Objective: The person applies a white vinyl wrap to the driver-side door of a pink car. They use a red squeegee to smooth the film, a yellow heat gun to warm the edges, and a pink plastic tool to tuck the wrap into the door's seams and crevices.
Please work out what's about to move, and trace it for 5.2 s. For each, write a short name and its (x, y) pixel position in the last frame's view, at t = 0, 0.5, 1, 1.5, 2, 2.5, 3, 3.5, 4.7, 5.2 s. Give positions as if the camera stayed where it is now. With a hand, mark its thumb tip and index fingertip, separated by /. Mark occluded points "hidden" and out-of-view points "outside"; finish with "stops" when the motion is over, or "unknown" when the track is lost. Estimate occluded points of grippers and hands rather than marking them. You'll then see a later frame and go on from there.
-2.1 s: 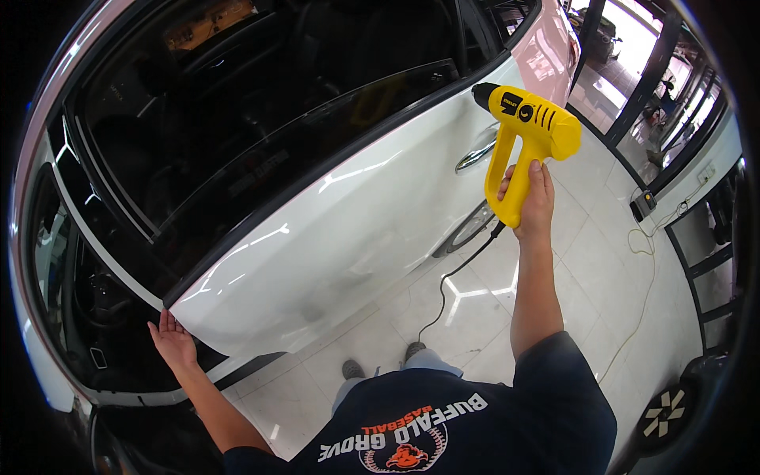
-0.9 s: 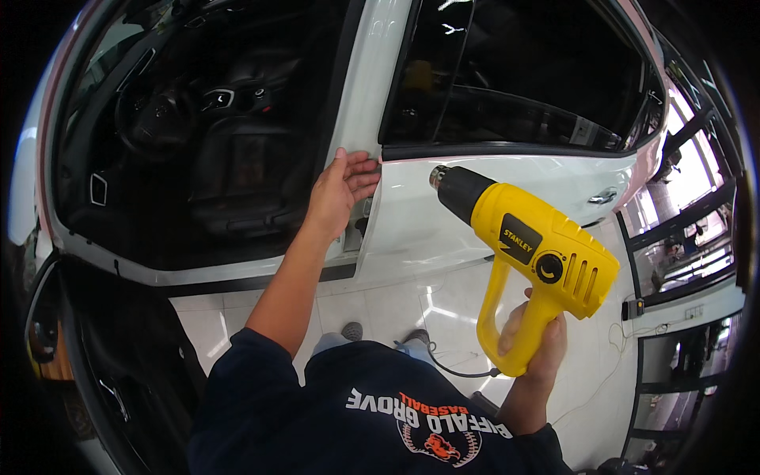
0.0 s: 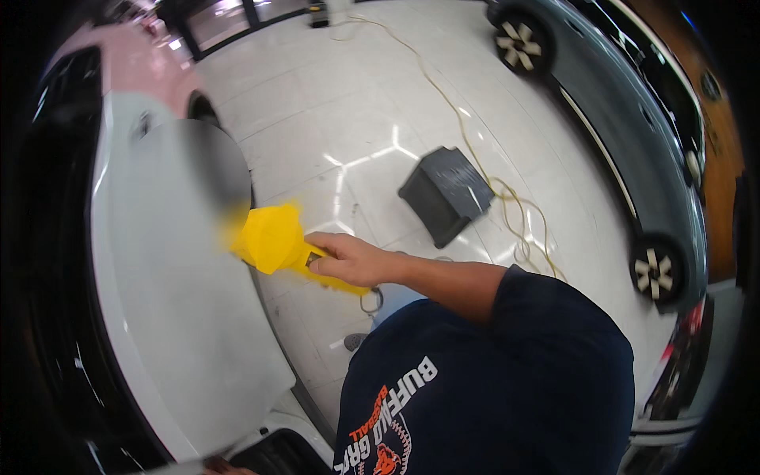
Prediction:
yellow heat gun: (279, 241) (445, 172) (449, 190) (357, 442) hidden hidden hidden hidden hidden hidden
left hand: (206, 462)/(208, 462) (382, 378)/(381, 382) (262, 464)/(261, 463) (205, 463)/(196, 457) (202, 462)/(197, 454) (199, 459)/(200, 456) (202, 465)/(201, 464) (202, 465)/(200, 466) (207, 464)/(207, 466) (219, 459)/(213, 463)
right hand: (312, 268)/(299, 254) (448, 187)/(453, 181) (422, 206)/(423, 199) (209, 452)/(202, 464) (195, 465)/(198, 473) (190, 462)/(192, 469) (192, 463)/(194, 473) (196, 467)/(193, 469) (198, 462)/(195, 457) (201, 461)/(195, 457)

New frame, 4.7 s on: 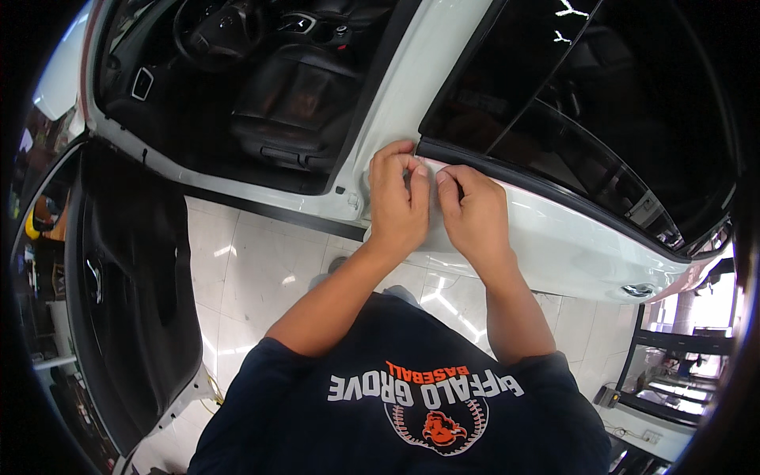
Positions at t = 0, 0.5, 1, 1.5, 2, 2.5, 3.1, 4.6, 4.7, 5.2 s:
thin pink vinyl strip: (430, 163) (434, 165) (444, 176) (451, 197) (474, 224) (487, 258) (441, 281) (505, 220) (507, 220) (506, 234)
left hand: (419, 171)/(416, 167) (411, 193)/(413, 179) (412, 190)/(417, 175) (439, 203)/(452, 182) (465, 251)/(477, 244) (471, 304)/(485, 293) (455, 302)/(460, 266) (505, 224)/(501, 234) (510, 224)/(506, 236) (507, 250)/(496, 263)
right hand: (441, 178)/(445, 176) (432, 172)/(444, 174) (441, 186)/(448, 187) (442, 228)/(450, 229) (469, 290)/(474, 290) (492, 214)/(489, 225) (487, 278)/(483, 279) (502, 242)/(503, 254) (502, 246)/(504, 258) (495, 272)/(500, 285)

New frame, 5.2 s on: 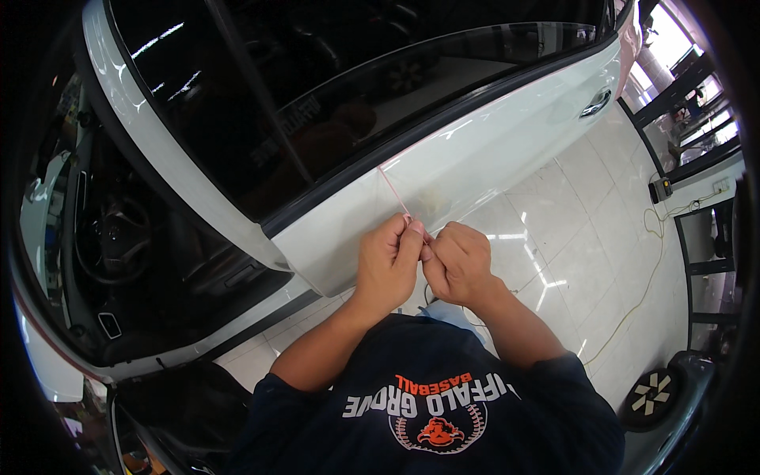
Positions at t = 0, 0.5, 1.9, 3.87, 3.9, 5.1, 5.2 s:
yellow heat gun: hidden hidden hidden (533, 387) (533, 387) (608, 262) (604, 249)
thin pink vinyl strip: (404, 209) (414, 225) (443, 305) hidden hidden hidden hidden
left hand: (417, 224)/(421, 240) (427, 247)/(431, 263) (441, 318)/(434, 321) (425, 378)/(412, 372) (421, 379)/(408, 372) (401, 168)/(395, 154) (406, 167)/(401, 154)
right hand: (427, 248)/(439, 258) (436, 270)/(450, 279) (446, 250)/(451, 258) (524, 373)/(529, 372) (522, 373)/(529, 371) (617, 336)/(599, 307) (617, 322)/(598, 297)

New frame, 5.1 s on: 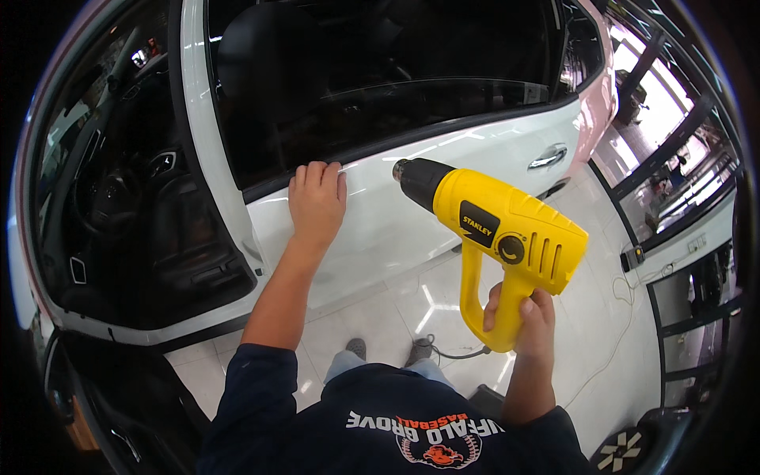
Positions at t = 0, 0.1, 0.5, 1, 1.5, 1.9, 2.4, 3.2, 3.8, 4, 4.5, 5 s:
yellow heat gun: (501, 234) (497, 225) (503, 211) (454, 204) (505, 204) (513, 209) (501, 205) (511, 207) (504, 202) (500, 200) (491, 198) (499, 196)
left hand: (340, 176)/(335, 164) (344, 176)/(340, 165) (316, 189)/(310, 177) (241, 268)/(230, 258) (239, 218)/(242, 209) (235, 222)/(238, 211) (233, 224)/(237, 214) (229, 221)/(228, 216) (230, 232)/(234, 220) (235, 227)/(238, 217) (288, 212)/(273, 204) (286, 206)/(271, 194)
right hand: (525, 301)/(503, 281) (524, 290)/(503, 273) (530, 263)/(512, 252) (506, 250)/(472, 240) (535, 256)/(513, 243) (540, 260)/(518, 251) (528, 258)/(506, 246) (527, 248)/(499, 226) (532, 254)/(511, 241) (533, 252)/(507, 240) (525, 250)/(502, 236) (524, 248)/(503, 235)

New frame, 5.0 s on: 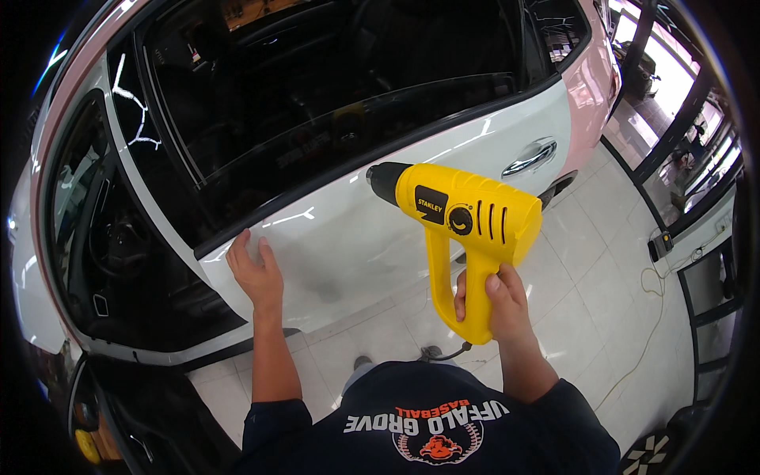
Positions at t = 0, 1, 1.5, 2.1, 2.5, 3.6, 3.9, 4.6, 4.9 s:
yellow heat gun: (461, 217) (501, 199) (495, 205) (497, 199) (527, 177) (572, 153) (567, 154) (646, 190) (583, 194)
left hand: (262, 243)/(248, 233) (297, 248)/(284, 239) (327, 253)/(323, 243) (279, 232)/(265, 227) (264, 232)/(252, 230) (278, 268)/(268, 264) (388, 298)/(381, 288) (428, 323)/(419, 310) (453, 346)/(445, 335)
right hand: (493, 276)/(471, 260) (523, 251)/(504, 238) (527, 254)/(502, 245) (529, 247)/(502, 236) (554, 223)/(533, 213) (583, 186)/(573, 178) (580, 192)/(568, 184) (580, 207)/(559, 194) (573, 238)/(558, 226)

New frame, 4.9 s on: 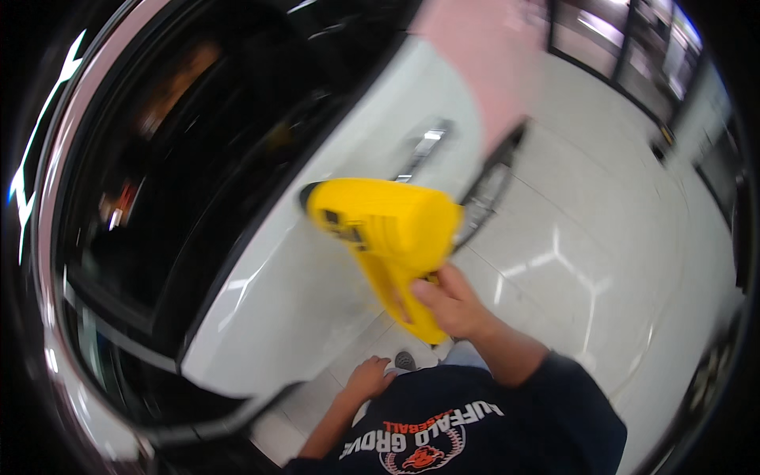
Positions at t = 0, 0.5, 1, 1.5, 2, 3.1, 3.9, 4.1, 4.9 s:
yellow heat gun: (386, 232) (363, 266) (409, 212) (655, 354) (604, 374) (508, 429) stops
left hand: (394, 374)/(388, 362) (440, 343)/(431, 333) (377, 301)/(372, 296) (459, 364)/(459, 350) (458, 398)/(447, 390) (355, 385)/(361, 371) (305, 397)/(314, 383) (291, 390)/(298, 376) (294, 391)/(302, 376)
right hand: (412, 286)/(396, 267) (478, 268)/(450, 267) (500, 261)/(468, 246) (581, 319)/(589, 296) (588, 384)/(595, 381) (295, 300)/(296, 289) (299, 295)/(304, 293) (313, 305)/(318, 298) (299, 288)/(299, 286)

